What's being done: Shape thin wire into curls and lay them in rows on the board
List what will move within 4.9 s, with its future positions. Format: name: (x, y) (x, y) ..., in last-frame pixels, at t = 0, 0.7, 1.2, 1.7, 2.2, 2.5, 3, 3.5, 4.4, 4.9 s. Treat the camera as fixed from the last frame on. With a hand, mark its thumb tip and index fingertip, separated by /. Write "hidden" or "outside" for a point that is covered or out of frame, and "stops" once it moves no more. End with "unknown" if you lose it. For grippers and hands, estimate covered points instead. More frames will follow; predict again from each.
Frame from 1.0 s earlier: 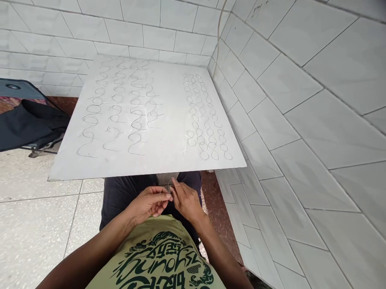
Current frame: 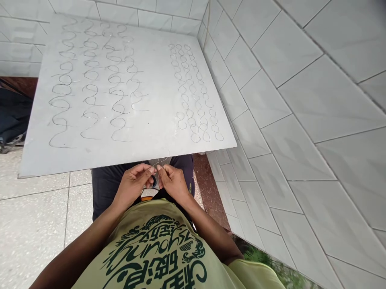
thin curled wire: (157, 164) (158, 157) (154, 159) (155, 160) (154, 166) (154, 164) (149, 159) (152, 164) (154, 168) (154, 164)
left hand: (155, 169)/(156, 172) (152, 170)/(155, 168) (152, 169)/(152, 166) (153, 171)/(153, 169) (152, 176)/(155, 175) (151, 176)/(153, 176) (148, 169)/(148, 166) (148, 164)/(151, 158) (140, 156)/(130, 168) (140, 153)/(148, 156)
right hand: (158, 167)/(161, 180) (160, 160)/(160, 176) (160, 165)/(158, 179) (163, 162)/(158, 174) (159, 166)/(160, 179) (158, 166)/(158, 178) (158, 169)/(154, 174) (161, 169)/(157, 175) (167, 173)/(164, 181) (167, 168)/(164, 175)

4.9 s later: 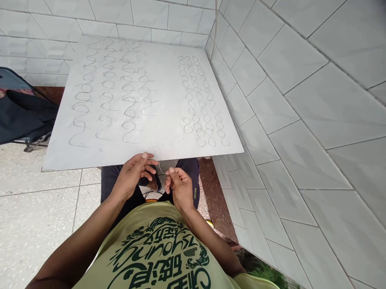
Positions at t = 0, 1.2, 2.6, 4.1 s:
thin curled wire: (160, 165) (158, 165) (153, 161) (156, 161)
left hand: (147, 153)/(154, 157) (141, 144)/(156, 151) (147, 154)/(150, 147) (152, 156)/(156, 157)
right hand: (172, 169)/(168, 176) (167, 172)/(163, 177) (163, 173)/(158, 179) (165, 166)/(160, 173)

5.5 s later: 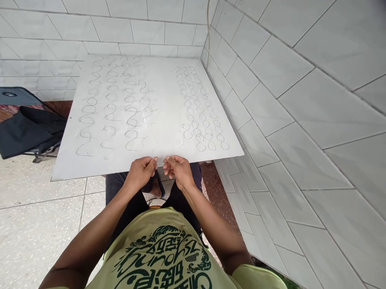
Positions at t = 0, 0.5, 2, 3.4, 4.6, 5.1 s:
thin curled wire: (159, 163) (156, 141) (151, 130) stops
thin curled wire: (188, 131) (188, 131) (188, 131) (174, 153) (162, 169) (164, 173)
left hand: (158, 158)/(156, 171) (156, 140)/(154, 151) (141, 179)/(142, 180) (159, 188)/(160, 188) (155, 163)/(158, 163) (158, 172)/(161, 171)
right hand: (166, 156)/(165, 162) (160, 147)/(156, 147) (159, 141)/(158, 142) (178, 168)/(171, 164) (172, 162)/(171, 165) (171, 162)/(170, 164)

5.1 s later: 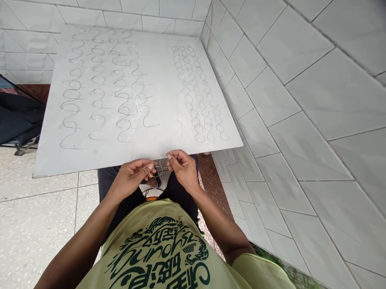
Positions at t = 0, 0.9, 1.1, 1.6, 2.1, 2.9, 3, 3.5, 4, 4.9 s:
left hand: (154, 166)/(157, 165) (162, 171)/(165, 176) (158, 172)/(161, 170) (159, 176)/(156, 176) (155, 170)/(154, 170) (153, 167)/(153, 166) (152, 167)/(152, 166) (153, 169)/(154, 169) (155, 170)/(156, 169) (144, 160)/(149, 159)
right hand: (168, 155)/(167, 158) (164, 169)/(159, 170) (164, 171)/(157, 171) (162, 169)/(161, 171) (166, 157)/(168, 163) (165, 163)/(161, 169) (165, 164)/(161, 167) (160, 173)/(161, 173) (164, 170)/(163, 171) (169, 169)/(164, 170)

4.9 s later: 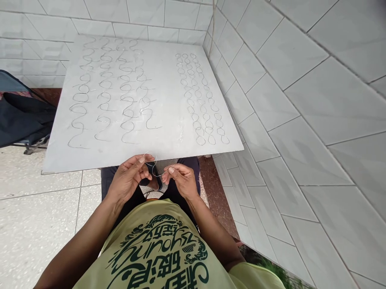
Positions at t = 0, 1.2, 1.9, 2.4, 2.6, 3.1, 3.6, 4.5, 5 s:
thin curled wire: (156, 165) (151, 167) (147, 170) (151, 164) (153, 164) (151, 160) (152, 164) stops
left hand: (146, 160)/(150, 159) (147, 144)/(156, 148) (130, 136)/(143, 155) (144, 147)/(152, 148) (151, 168)/(155, 159) (152, 171)/(152, 166) (141, 158)/(149, 154) (142, 148)/(150, 150) (143, 154)/(148, 151)
right hand: (170, 169)/(165, 171) (165, 170)/(161, 172) (163, 172)/(159, 174) (158, 170)/(155, 173) (161, 168)/(161, 174) (156, 173)/(156, 179) stops

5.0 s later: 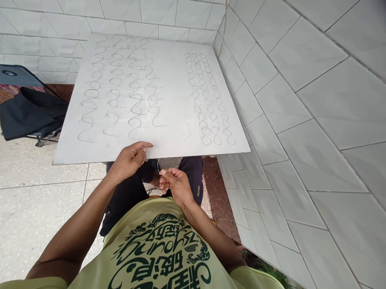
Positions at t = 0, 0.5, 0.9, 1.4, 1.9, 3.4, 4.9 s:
left hand: (149, 149)/(154, 147) (162, 167)/(159, 174) (163, 168)/(161, 172) (156, 165)/(156, 168) (152, 165)/(154, 168) (154, 154)/(154, 145) (154, 160)/(157, 157)
right hand: (162, 171)/(162, 176) (162, 167)/(162, 174) (164, 167)/(161, 175) (161, 167)/(157, 175) (158, 164)/(155, 172) (160, 160)/(159, 169) (162, 159)/(161, 164)

